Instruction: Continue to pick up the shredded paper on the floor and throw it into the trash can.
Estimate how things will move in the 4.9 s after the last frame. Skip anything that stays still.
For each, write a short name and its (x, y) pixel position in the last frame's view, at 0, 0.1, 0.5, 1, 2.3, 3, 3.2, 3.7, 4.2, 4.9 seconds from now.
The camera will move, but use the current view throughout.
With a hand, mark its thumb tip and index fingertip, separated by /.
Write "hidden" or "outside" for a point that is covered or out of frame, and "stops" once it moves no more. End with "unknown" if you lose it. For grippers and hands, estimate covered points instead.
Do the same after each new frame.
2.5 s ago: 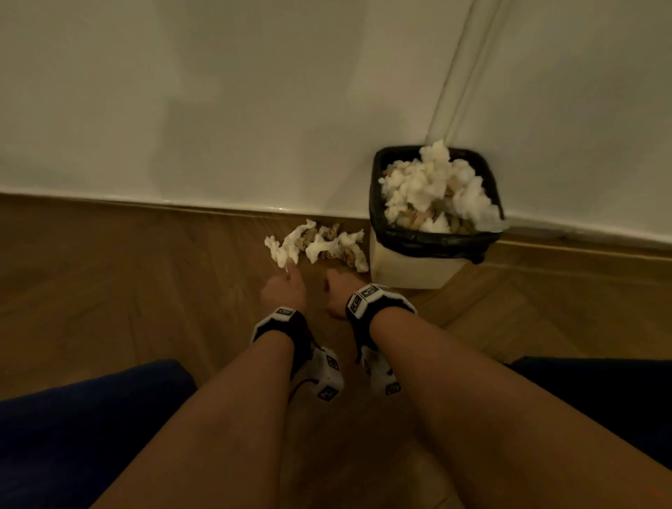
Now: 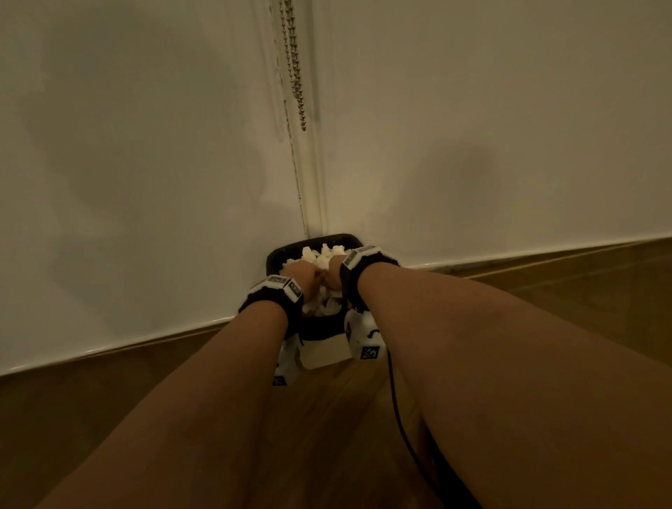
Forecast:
crumpled white tissue: (209, 369) (209, 369) (209, 369) (209, 369) (201, 384) (209, 389) (211, 391) (217, 395) (230, 373) hidden
twisted white tissue strips: (273, 339) (273, 339) (273, 339) (273, 339) (261, 342) (258, 368) (265, 370) (278, 383) stops
brown paper scraps: hidden hidden hidden hidden (260, 352) (268, 381) (276, 387) (286, 382) (298, 376) hidden
left hand: (319, 271)/(316, 273) (321, 273)/(319, 271) (237, 236)/(254, 241) (175, 322)/(188, 318) (197, 388)/(196, 389) (209, 387)/(210, 383) (207, 389)/(212, 380) (218, 389)/(221, 394) (225, 378)/(231, 368) (231, 250)/(245, 269)

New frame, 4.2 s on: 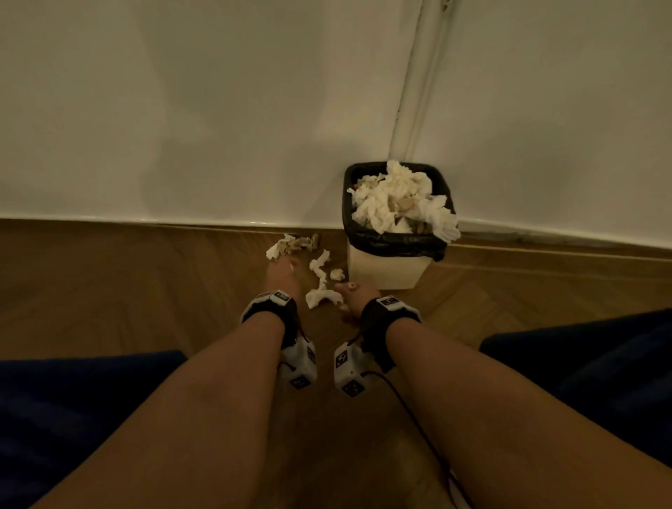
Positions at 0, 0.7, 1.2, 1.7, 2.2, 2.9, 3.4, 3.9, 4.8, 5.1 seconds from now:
left hand: (288, 268)/(292, 263) (342, 130)/(346, 156) (358, 137)/(376, 125) (369, 136)/(376, 134) (388, 170)/(387, 167) (395, 221)/(390, 201) unknown
right hand: (335, 293)/(342, 285) (417, 115)/(403, 154) (455, 44)/(462, 105) (438, 149)/(440, 146) (407, 179)/(407, 170) (387, 227)/(407, 170) unknown

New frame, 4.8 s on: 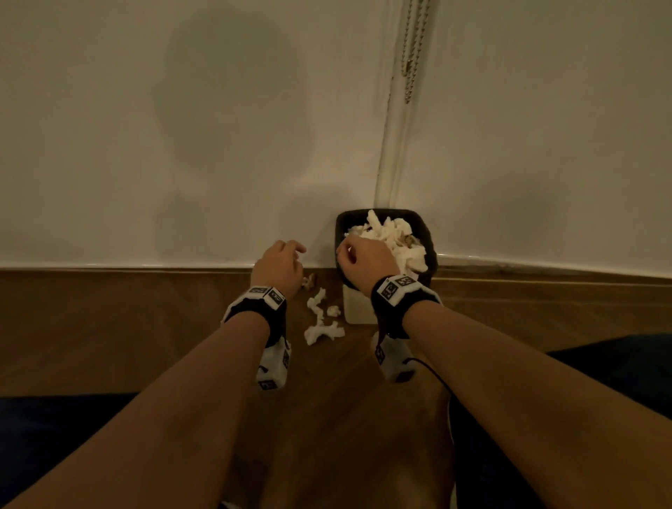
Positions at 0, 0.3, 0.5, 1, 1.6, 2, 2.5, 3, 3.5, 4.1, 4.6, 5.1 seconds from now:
twisted white tissue strips: (321, 320) (321, 320) (321, 320) (317, 317) (287, 317) (286, 291) (285, 246) (384, 218) (380, 246) hidden hidden hidden
left hand: (294, 259)/(301, 250) (300, 318)/(298, 312) (308, 335)/(299, 308) (315, 326)/(316, 313) (284, 309)/(281, 322) (268, 311)/(270, 305) (310, 273)/(305, 254) (374, 226)/(371, 228) (379, 252)/(377, 239) (380, 257)/(379, 247) (376, 267)/(377, 258) (375, 263)/(374, 248)
right hand: (339, 248)/(344, 257) (325, 304)/(323, 305) (331, 336)/(330, 326) (330, 341)/(322, 306) (324, 328)/(320, 327) (313, 334)/(316, 337) (334, 293)/(329, 289) (421, 224)/(431, 218) (404, 271)/(401, 261) (383, 261)/(392, 244) (386, 270)/(392, 257) (378, 271)/(388, 247)

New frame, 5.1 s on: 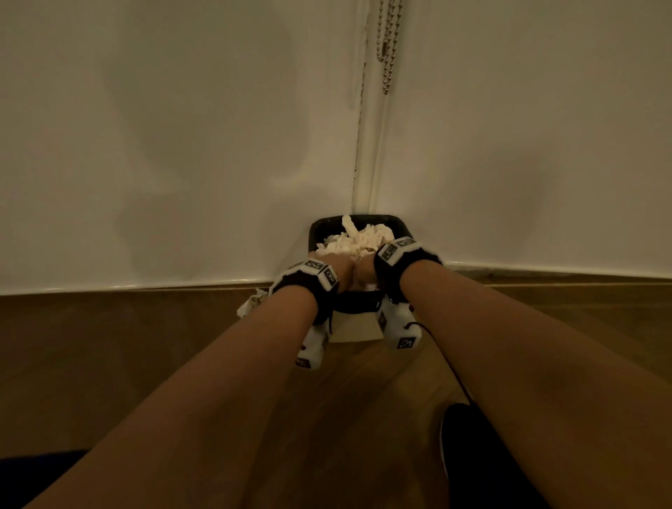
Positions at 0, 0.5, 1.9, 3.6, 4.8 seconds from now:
brown and white paper clump: (252, 302) (252, 302) (235, 318) (361, 210) hidden
left hand: (357, 277)/(356, 259) (210, 256)/(228, 251) (234, 322)/(234, 307) (347, 209)/(356, 200) (350, 269)/(345, 254)
right hand: (360, 286)/(371, 256) (266, 220)/(270, 227) (273, 319)/(268, 302) (399, 220)/(394, 220) (361, 274)/(365, 257)

